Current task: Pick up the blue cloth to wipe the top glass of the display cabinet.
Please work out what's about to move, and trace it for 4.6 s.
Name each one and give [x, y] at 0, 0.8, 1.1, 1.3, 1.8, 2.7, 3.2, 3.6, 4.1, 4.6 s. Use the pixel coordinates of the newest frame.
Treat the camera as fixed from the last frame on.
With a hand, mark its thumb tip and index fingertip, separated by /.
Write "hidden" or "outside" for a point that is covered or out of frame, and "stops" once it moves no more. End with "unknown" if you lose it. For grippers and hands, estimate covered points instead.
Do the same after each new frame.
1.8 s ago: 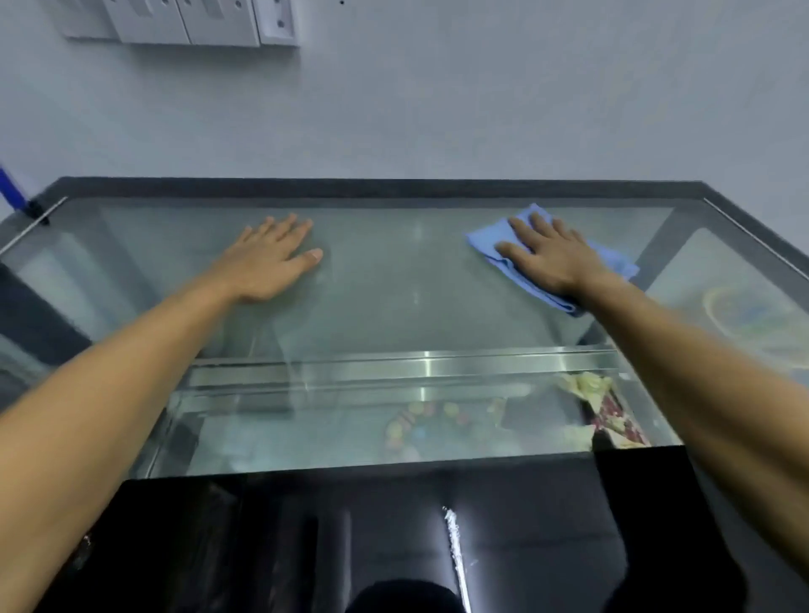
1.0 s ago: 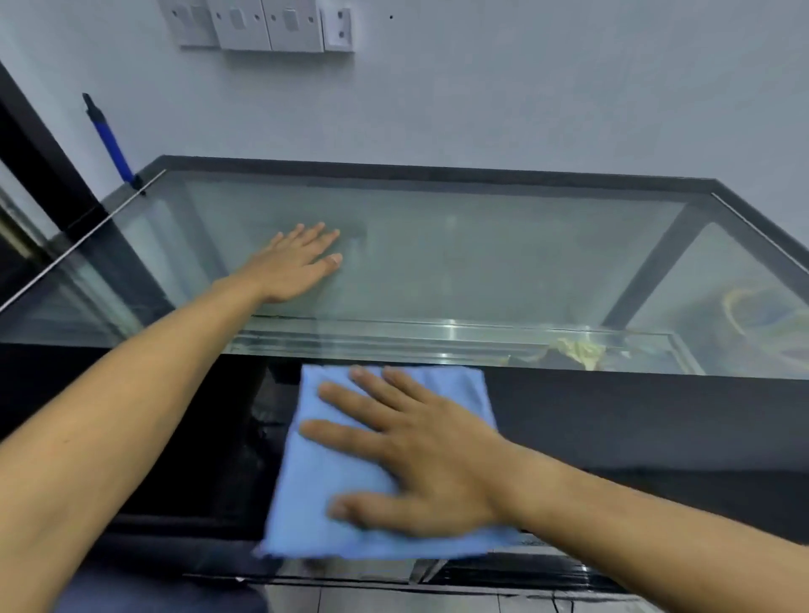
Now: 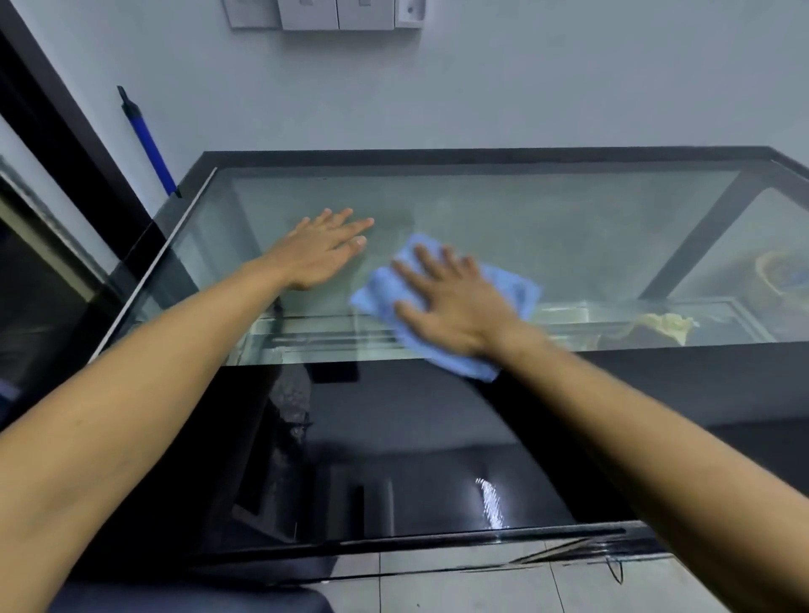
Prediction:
blue cloth: [445, 305] [370, 403] [564, 259] [601, 246] [560, 212] [641, 177] [512, 218] [426, 198] [496, 192] [506, 218]
left hand: [359, 239]/[368, 219] [351, 231]/[366, 216] [352, 232]/[362, 210] [356, 232]/[362, 209] [361, 196]/[354, 177] [366, 180]/[352, 165] [363, 187]/[358, 168] [349, 189]/[357, 170] [383, 224]/[389, 202] [313, 233]/[325, 205]
right hand: [398, 297]/[395, 253] [319, 446]/[290, 376] [522, 243]/[527, 217] [550, 216]/[580, 207] [519, 199]/[530, 181] [605, 150]/[633, 166] [480, 225]/[461, 198] [389, 192]/[391, 169] [451, 185]/[456, 161] [462, 213]/[457, 184]

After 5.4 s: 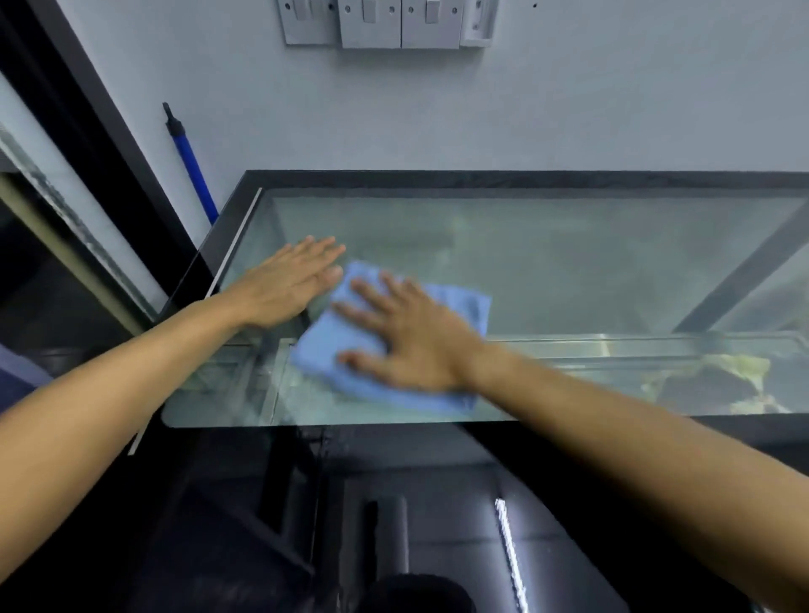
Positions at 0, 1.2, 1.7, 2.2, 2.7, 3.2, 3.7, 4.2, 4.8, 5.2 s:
blue cloth: [394, 339] [290, 533] [240, 492] [189, 486] [453, 395] [338, 539] [514, 403] [549, 312] [403, 254] [431, 237]
left hand: [340, 273]/[342, 242] [285, 293]/[298, 257] [270, 313]/[287, 272] [267, 296]/[290, 267] [270, 301]/[289, 266] [304, 337]/[309, 285] [343, 382]/[338, 320] [328, 381]/[330, 322] [267, 319]/[259, 270] [297, 289]/[274, 252]
right hand: [344, 350]/[340, 294] [235, 583]/[205, 480] [171, 537]/[168, 432] [91, 532]/[107, 424] [415, 393]/[392, 337] [275, 570]/[262, 469] [445, 399]/[456, 338] [497, 301]/[496, 262] [364, 245]/[372, 217] [433, 174]/[451, 173]

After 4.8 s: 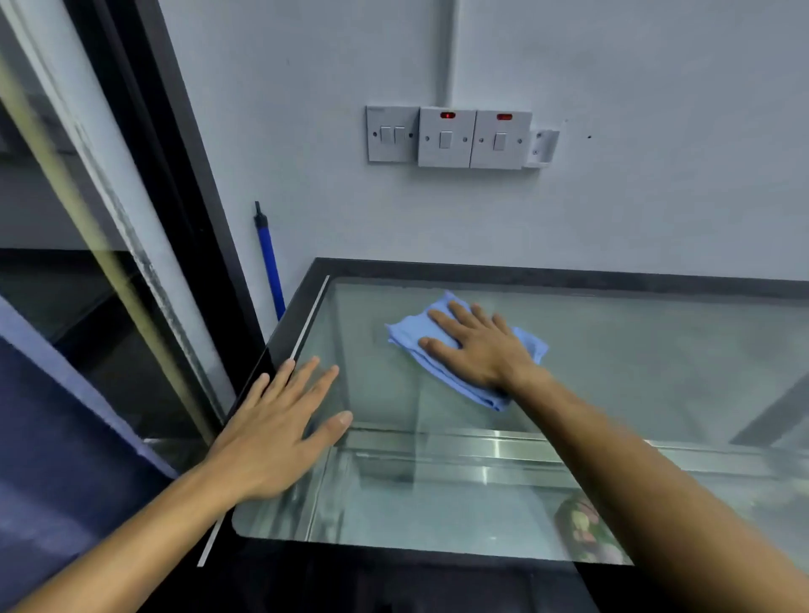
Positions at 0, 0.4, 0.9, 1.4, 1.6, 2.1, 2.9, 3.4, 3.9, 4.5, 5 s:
blue cloth: [465, 350] [490, 333] [477, 318] [467, 322] [457, 298] [469, 300] [540, 317] [452, 298] [333, 291] [318, 328] [380, 357]
left hand: [341, 415]/[333, 362] [371, 386]/[346, 344] [525, 300]/[491, 275] [500, 317]/[501, 293] [496, 290]/[482, 278] [511, 301]/[508, 278] [573, 317]/[587, 297] [493, 293]/[495, 271] [360, 277]/[353, 261] [366, 321]/[356, 296] [429, 369]/[437, 330]
right hand: [429, 340]/[435, 311] [498, 277]/[510, 273] [581, 325]/[580, 303] [576, 327]/[574, 302] [569, 342]/[556, 311] [617, 358]/[591, 325] [624, 349]/[610, 326] [556, 350]/[550, 319] [551, 347]/[545, 317] [556, 350]/[545, 318] [544, 354]/[536, 321]

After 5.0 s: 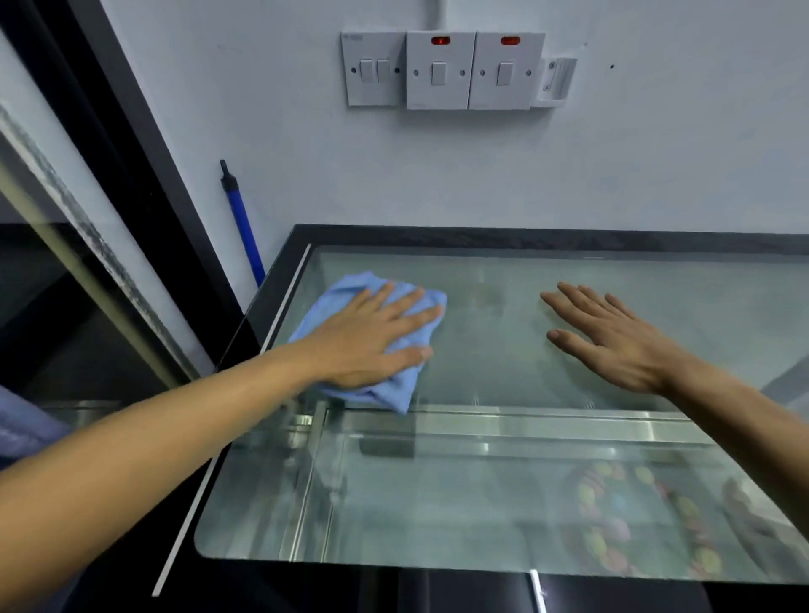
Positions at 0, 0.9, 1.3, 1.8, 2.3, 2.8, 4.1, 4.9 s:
blue cloth: [368, 339] [275, 316] [352, 400] [294, 374] [209, 520] outside outside hidden
left hand: [423, 352]/[433, 305] [321, 310]/[328, 276] [423, 405]/[420, 343] [372, 363]/[352, 317] [298, 495]/[283, 409] outside outside unknown
right hand: [557, 331]/[546, 292] [477, 354]/[481, 324] [505, 344]/[507, 312] [511, 392]/[505, 351] [592, 446]/[565, 390] [606, 458]/[580, 402] outside unknown

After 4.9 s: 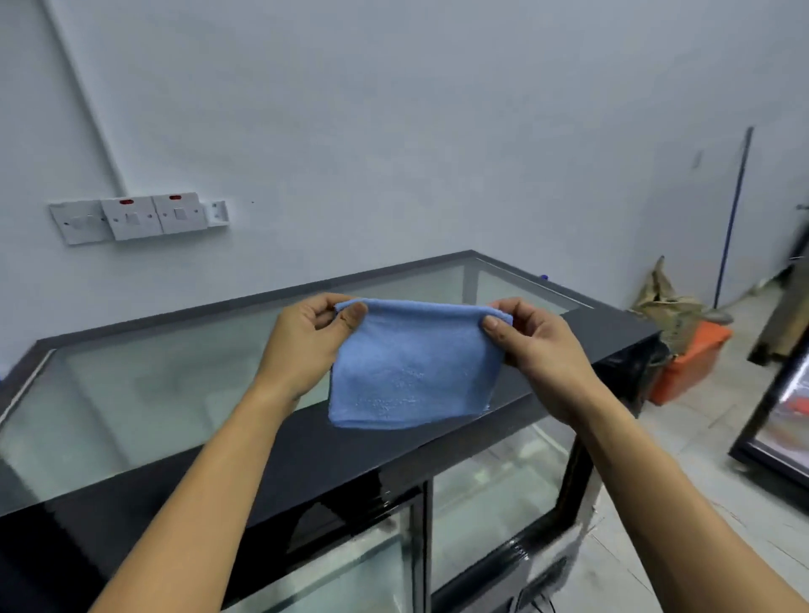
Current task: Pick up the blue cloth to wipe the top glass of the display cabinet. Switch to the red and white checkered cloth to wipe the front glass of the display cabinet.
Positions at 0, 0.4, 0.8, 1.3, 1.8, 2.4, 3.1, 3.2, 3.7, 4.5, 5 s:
blue cloth: [415, 361] [638, 332] [757, 358] [701, 336] [626, 321] [583, 307] [576, 305] [577, 311] [583, 337] [572, 341] [573, 337]
left hand: [359, 306]/[362, 309] [623, 266]/[621, 273] [724, 305]/[728, 307] [669, 300]/[673, 301] [605, 290]/[609, 295] [582, 284]/[575, 287] [563, 287]/[563, 281] [569, 294]/[567, 293] [576, 324]/[574, 329] [590, 336]/[576, 335] [545, 332]/[533, 339]
right hand: [483, 318]/[476, 318] [726, 297]/[708, 296] outside [742, 297]/[738, 299] [646, 282]/[641, 287] [609, 286]/[598, 288] [596, 280]/[592, 277] [598, 286]/[591, 285] [594, 312]/[589, 313] [594, 325]/[580, 326] [594, 324]/[581, 324]

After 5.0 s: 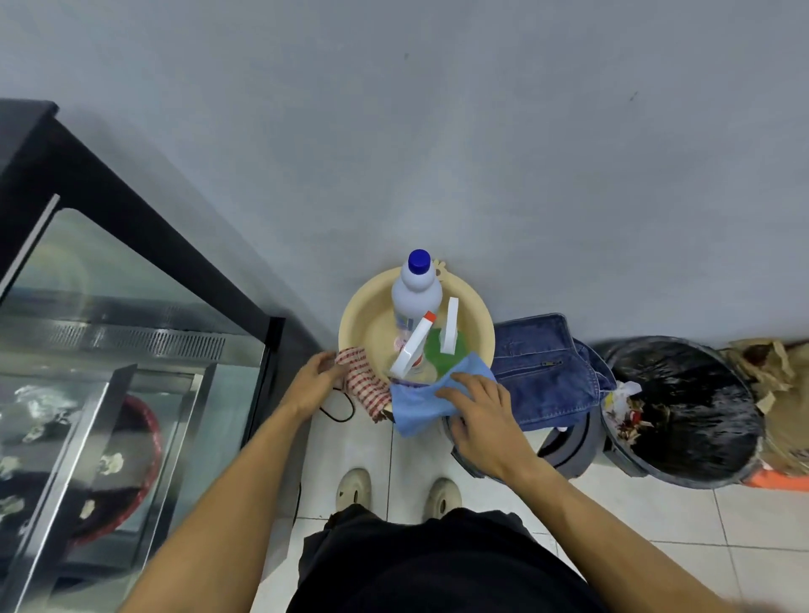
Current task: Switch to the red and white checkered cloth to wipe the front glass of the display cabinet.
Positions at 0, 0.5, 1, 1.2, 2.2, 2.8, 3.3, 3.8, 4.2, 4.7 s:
blue cloth: [436, 394] [452, 393] stops
red and white checkered cloth: [364, 382] [347, 371] [341, 397] [349, 399] hidden outside outside outside outside outside
left hand: [349, 367]/[338, 357] [328, 361]/[325, 375] [329, 384]/[329, 377] [321, 411]/[319, 398] unknown
right hand: [458, 424]/[441, 398] [359, 414]/[358, 415] [355, 400]/[350, 394] [353, 424]/[350, 412] outside outside outside outside outside outside

